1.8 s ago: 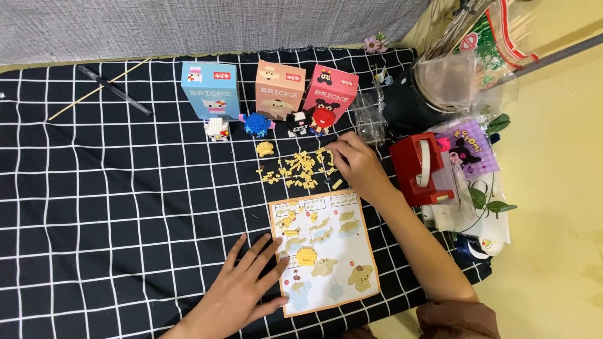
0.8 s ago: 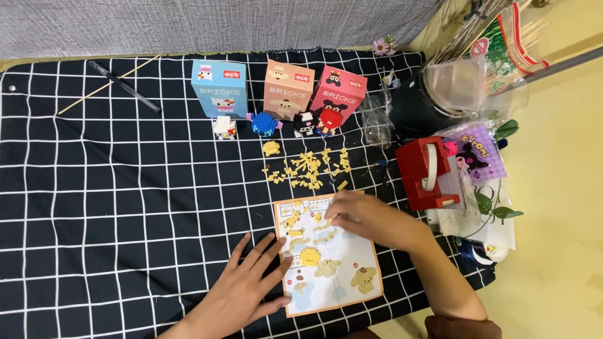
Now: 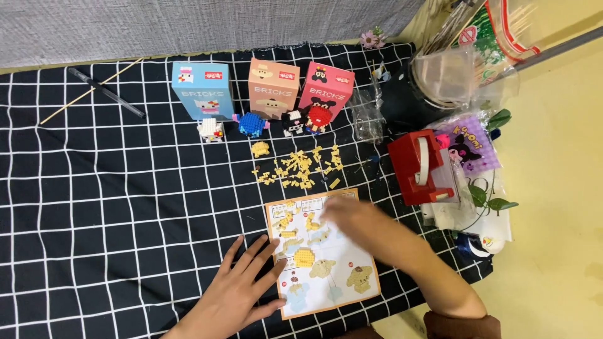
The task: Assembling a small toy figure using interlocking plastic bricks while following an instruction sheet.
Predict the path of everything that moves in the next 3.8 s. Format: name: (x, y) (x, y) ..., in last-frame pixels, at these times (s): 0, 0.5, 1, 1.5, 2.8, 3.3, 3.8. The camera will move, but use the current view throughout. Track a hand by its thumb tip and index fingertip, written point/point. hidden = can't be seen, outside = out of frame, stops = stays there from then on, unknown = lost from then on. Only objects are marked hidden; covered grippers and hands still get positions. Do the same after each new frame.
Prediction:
right hand: (341, 225)/(322, 223) (347, 164)/(338, 157) (345, 162)/(339, 152) (344, 168)/(338, 161) (334, 184)/(325, 172) (332, 184)/(320, 176) (331, 186)/(320, 180)

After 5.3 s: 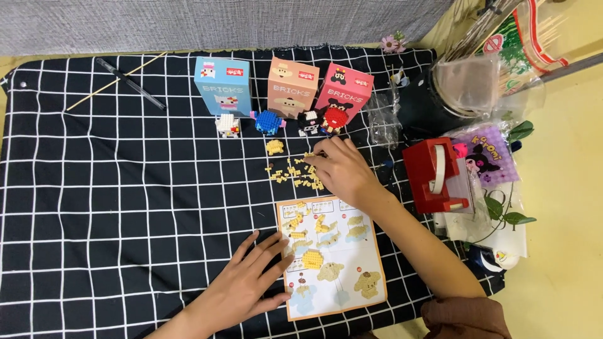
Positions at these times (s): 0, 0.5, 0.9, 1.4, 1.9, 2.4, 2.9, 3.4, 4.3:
small yellow brick: hidden (305, 157) (325, 192) (308, 215) (303, 212) (298, 214) (298, 204) (307, 211) hidden
right hand: (318, 167)/(306, 159) (308, 161)/(306, 158) (325, 197)/(323, 194) (310, 217)/(312, 218) (305, 213)/(311, 217) (300, 216)/(303, 218) (302, 209)/(303, 210) (309, 214)/(313, 218) (352, 173)/(344, 163)

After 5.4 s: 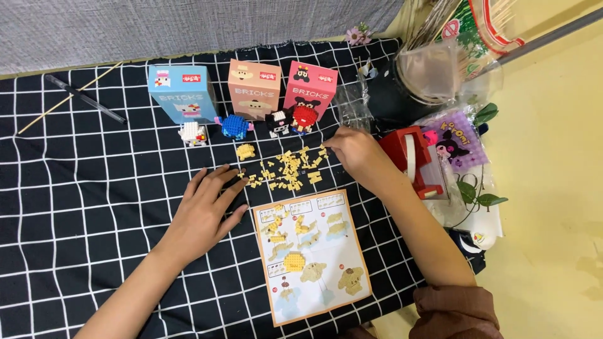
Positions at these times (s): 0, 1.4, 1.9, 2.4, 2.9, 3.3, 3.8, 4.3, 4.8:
right hand: (332, 146)/(324, 150) (297, 157)/(286, 155) (289, 164)/(277, 164) (291, 164)/(285, 169) (298, 164)/(291, 169) (299, 167)/(291, 174) (301, 172)/(298, 183) (307, 172)/(302, 184) (302, 181)/(300, 187)

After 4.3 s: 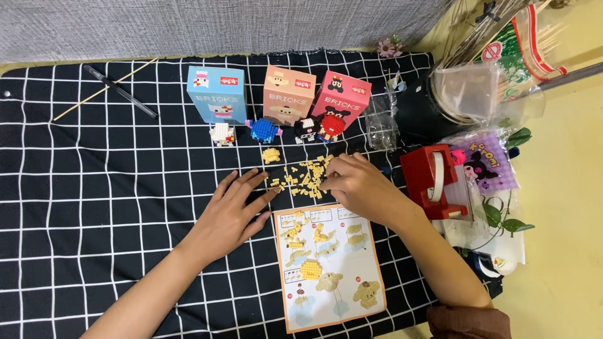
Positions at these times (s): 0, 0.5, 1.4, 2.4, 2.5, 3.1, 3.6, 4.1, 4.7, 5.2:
left hand: (271, 213)/(276, 194) (271, 213)/(277, 193) (267, 208)/(270, 181) (267, 208)/(269, 177) (266, 208)/(266, 171) (267, 209)/(273, 180) (267, 209)/(274, 182) (267, 209)/(274, 183) (268, 213)/(276, 193) (281, 275)/(280, 267)
right hand: (332, 181)/(326, 193) (326, 190)/(324, 196) (299, 197)/(298, 195) (305, 190)/(293, 186) (308, 187)/(295, 184) (334, 181)/(322, 185) (322, 174)/(320, 174) (328, 168)/(326, 172) (312, 177)/(319, 182) (309, 223)/(310, 224)

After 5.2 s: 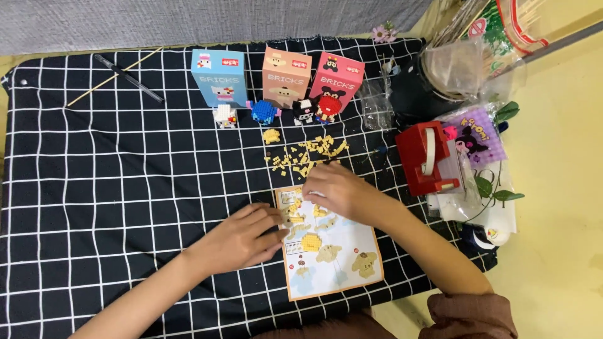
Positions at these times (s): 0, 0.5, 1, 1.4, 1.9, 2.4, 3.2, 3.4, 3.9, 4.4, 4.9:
bunch of small yellow bricks: (295, 211) (295, 211) (295, 211) (295, 217) (290, 219) (287, 218) (321, 215) (328, 213) stops
left hand: (283, 242)/(282, 236) (283, 243)/(283, 235) (287, 225)/(286, 207) (289, 246)/(277, 218) (288, 245)/(276, 206) (288, 245)/(276, 205) (290, 244)/(276, 211) (291, 244)/(276, 212) (290, 247)/(275, 218) (285, 282)/(287, 264) (287, 291)/(292, 268)
right hand: (309, 196)/(310, 197) (313, 222)/(301, 193) (309, 217)/(297, 192) (292, 234)/(283, 215) (276, 233)/(281, 219) (278, 221)/(281, 219) (310, 217)/(312, 217) (318, 216)/(318, 214) (320, 251)/(310, 229) (338, 224)/(330, 207) (333, 218)/(329, 215)

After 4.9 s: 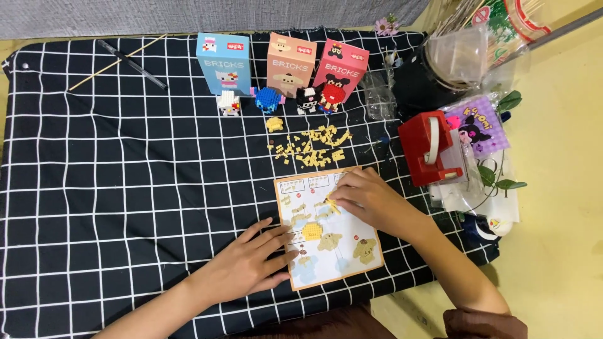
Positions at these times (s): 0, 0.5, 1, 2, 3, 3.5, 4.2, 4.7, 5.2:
tiny yellow brick: hidden (327, 200) (304, 207) (281, 192) (279, 211) stops
left hand: (290, 278)/(295, 255) (286, 275)/(292, 253) (298, 218)/(300, 208) (282, 195)/(281, 192) (276, 215)/(275, 213) stops
right hand: (336, 206)/(332, 203) (329, 205)/(331, 204) (307, 209)/(304, 204) (318, 195)/(313, 195) (335, 215)/(342, 215) (338, 209)/(344, 211) (331, 209)/(335, 209) (330, 208)/(334, 206) (345, 199)/(346, 199)

